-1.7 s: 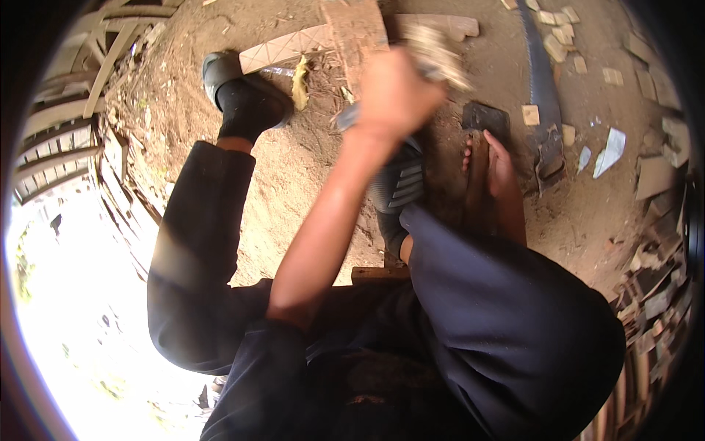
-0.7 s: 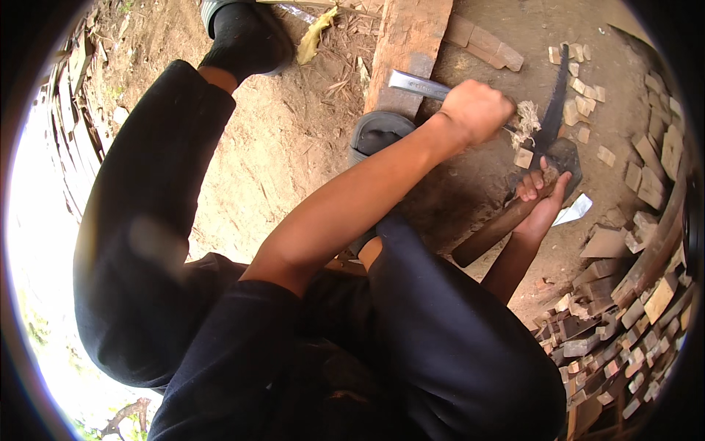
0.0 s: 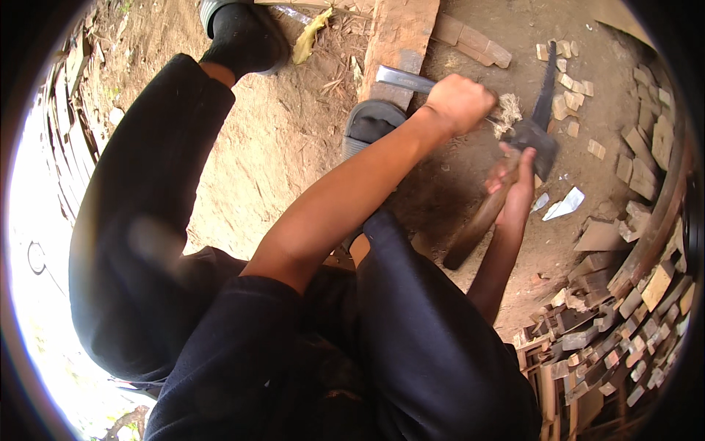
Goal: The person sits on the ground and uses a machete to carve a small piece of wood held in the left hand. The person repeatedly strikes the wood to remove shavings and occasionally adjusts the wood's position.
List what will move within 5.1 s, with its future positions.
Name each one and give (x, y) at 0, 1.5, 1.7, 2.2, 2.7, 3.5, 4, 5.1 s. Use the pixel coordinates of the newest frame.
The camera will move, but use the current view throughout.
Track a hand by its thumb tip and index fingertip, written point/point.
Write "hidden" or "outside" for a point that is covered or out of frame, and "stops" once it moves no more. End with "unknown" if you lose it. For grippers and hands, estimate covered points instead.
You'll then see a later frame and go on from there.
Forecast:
steel chisel with frayed wooden handle: (447, 93) (476, 78) (471, 78) (469, 75) (464, 80) (468, 73) (471, 70) (464, 75)
hatchet with wooden handle: (503, 187) (543, 185) (533, 180) (537, 183) (517, 189) (537, 176) (541, 171) (531, 180)
left hand: (471, 116)/(470, 107) (509, 104)/(505, 94) (508, 104)/(503, 95) (500, 97)/(501, 90) (494, 104)/(493, 98) (503, 90)/(500, 84) (501, 89)/(501, 82) (493, 94)/(492, 86)
right hand: (540, 154)/(507, 145) (578, 146)/(547, 134) (566, 139)/(536, 134) (576, 148)/(543, 135) (548, 150)/(517, 142) (573, 134)/(541, 128) (572, 131)/(543, 122) (562, 133)/(535, 129)

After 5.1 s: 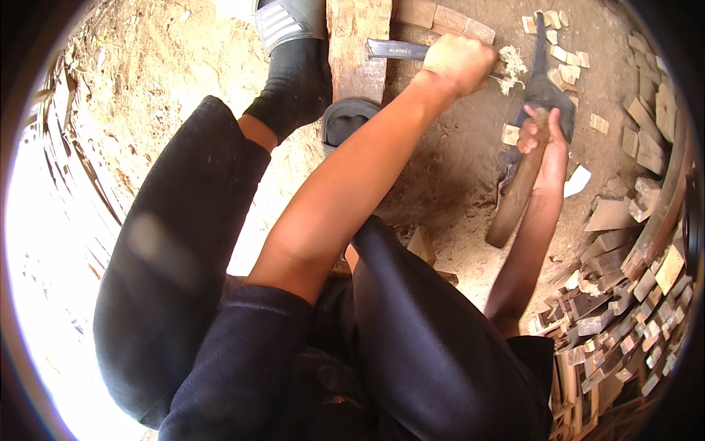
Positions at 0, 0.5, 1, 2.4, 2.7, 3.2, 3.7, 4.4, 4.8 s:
steel chisel with frayed wooden handle: (443, 57) (439, 58) (438, 59) (419, 47) (467, 50) (442, 47) (434, 39) stops
hatchet with wooden handle: (528, 163) (524, 163) (512, 161) (516, 162) (527, 183) (534, 164) (514, 153) (517, 143) (520, 146)
left hand: (477, 74)/(475, 66) (473, 72)/(473, 66) (471, 74)/(471, 70) (459, 70)/(457, 64) (502, 78)/(501, 68) (477, 65)/(480, 56) (473, 59)/(473, 51) (462, 61)/(460, 54) (466, 58)/(463, 53)
right hand: (557, 109)/(527, 107) (543, 107)/(518, 111) (545, 111)/(520, 110) (550, 115)/(519, 107) (558, 138)/(528, 127) (560, 112)/(529, 107) (552, 99)/(519, 94) (534, 89)/(504, 90) (545, 93)/(512, 88)

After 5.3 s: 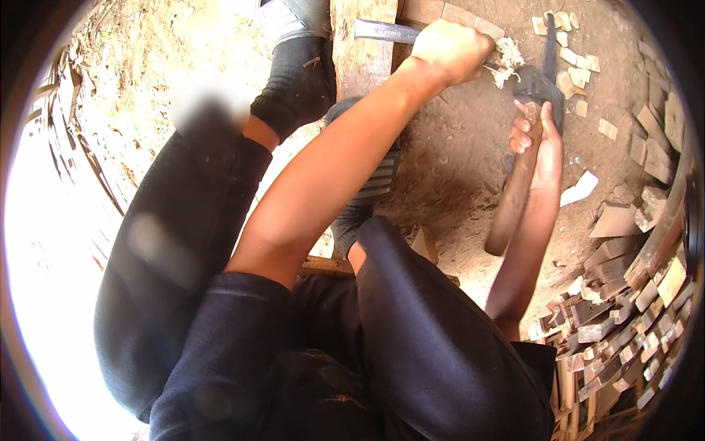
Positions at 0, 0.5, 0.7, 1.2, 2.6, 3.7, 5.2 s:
steel chisel with frayed wooden handle: (436, 41) (428, 40) (434, 43) (416, 36) (432, 35) (427, 30) (434, 37)
hatchet with wooden handle: (523, 158) (513, 153) (500, 155) (496, 161) (496, 171) (533, 148) (526, 166)
left hand: (472, 64)/(469, 57) (463, 65)/(460, 58) (464, 68)/(461, 58) (457, 66)/(456, 54) (468, 61)/(468, 50) (473, 48)/(468, 38) (474, 58)/(477, 47)
right hand: (545, 102)/(515, 101) (534, 99)/(500, 100) (537, 103)/(505, 97) (521, 107)/(486, 108) (522, 124)/(492, 122) (567, 99)/(532, 90) (580, 125)/(537, 102)

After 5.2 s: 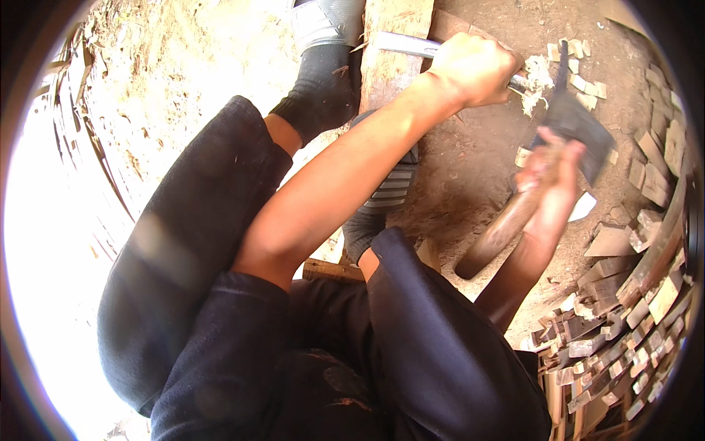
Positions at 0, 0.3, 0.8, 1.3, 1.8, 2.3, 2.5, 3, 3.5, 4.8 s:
steel chisel with frayed wooden handle: (460, 57) (462, 56) (476, 89) (342, 19) (336, 16) (289, 8) (339, 53) (322, 57) (325, 60) (456, 139)
hatchet with wooden handle: (535, 187) (533, 181) (504, 198) (461, 198) (451, 205) (445, 208) (448, 210) (448, 209) (448, 210) (446, 218)
left hand: (496, 82)/(499, 71) (498, 81)/(501, 69) (502, 114)/(499, 107) (391, 41)/(351, 26) (370, 40)/(355, 35) (338, 8)/(328, 10) (385, 67)/(358, 63) (375, 60)/(349, 58) (369, 60)/(343, 58) (457, 183)/(463, 171)
right hand: (588, 153)/(550, 129) (578, 142)/(544, 124) (530, 150)/(505, 149) (467, 171)/(459, 172) (454, 181)/(443, 182) (448, 181)/(439, 183) (448, 184)/(440, 186) (449, 183)/(440, 186) (448, 184)/(441, 187) (465, 182)/(456, 175)

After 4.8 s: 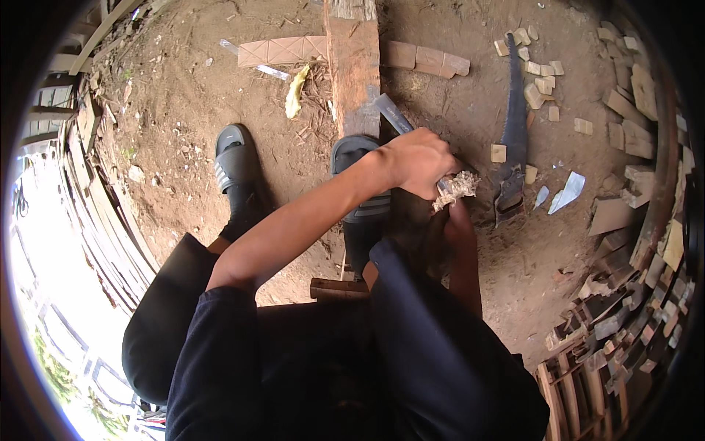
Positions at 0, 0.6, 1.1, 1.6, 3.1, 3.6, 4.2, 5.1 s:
steel chisel with frayed wooden handle: (420, 147) (430, 94) (439, 83) (448, 88) (445, 90) (443, 88) (438, 87) (430, 88)
hatchet with wooden handle: (437, 226) (443, 207) (445, 211) (448, 217) (513, 187) (519, 175) (516, 171) (504, 175)
left hand: (429, 184)/(433, 173) (469, 113)/(464, 97) (479, 95)/(472, 80) (480, 98)/(476, 93) (475, 103)/(474, 99) (470, 98)/(470, 96) (465, 98)/(463, 96) (460, 98)/(458, 96)
right hand: (447, 189)/(439, 185) (448, 171)/(436, 179) (439, 194)/(431, 201) (442, 202)/(437, 211) (534, 131)/(510, 133) (534, 119)/(509, 122) (532, 118)/(510, 122) (517, 120)/(496, 127)

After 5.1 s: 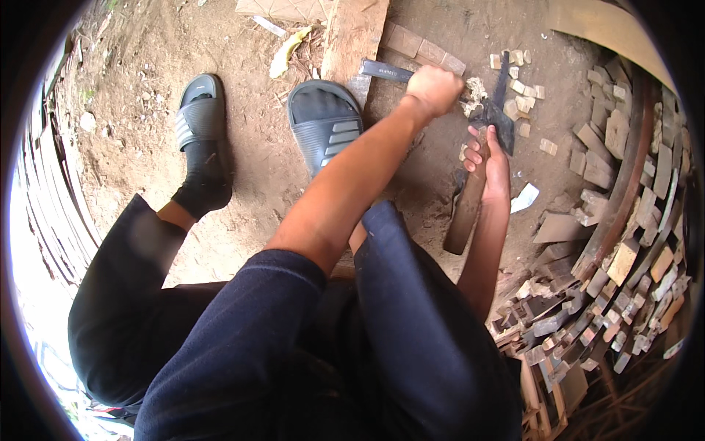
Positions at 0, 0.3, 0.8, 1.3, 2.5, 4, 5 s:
hatchet with wooden handle: (476, 176) (476, 183) (479, 176) (486, 191) (490, 198) (484, 186) (481, 187)
left hand: (449, 97)/(447, 94) (446, 98)/(443, 97) (440, 102)/(438, 102) (457, 100)/(454, 97) (466, 108)/(459, 101) (451, 102)/(448, 99) (440, 98)/(437, 98)
right hand: (500, 130)/(477, 132) (502, 139)/(476, 139) (504, 133)/(478, 131) (514, 146)/(489, 139) (514, 148)/(488, 145) (504, 138)/(482, 137) (494, 137)/(471, 140)

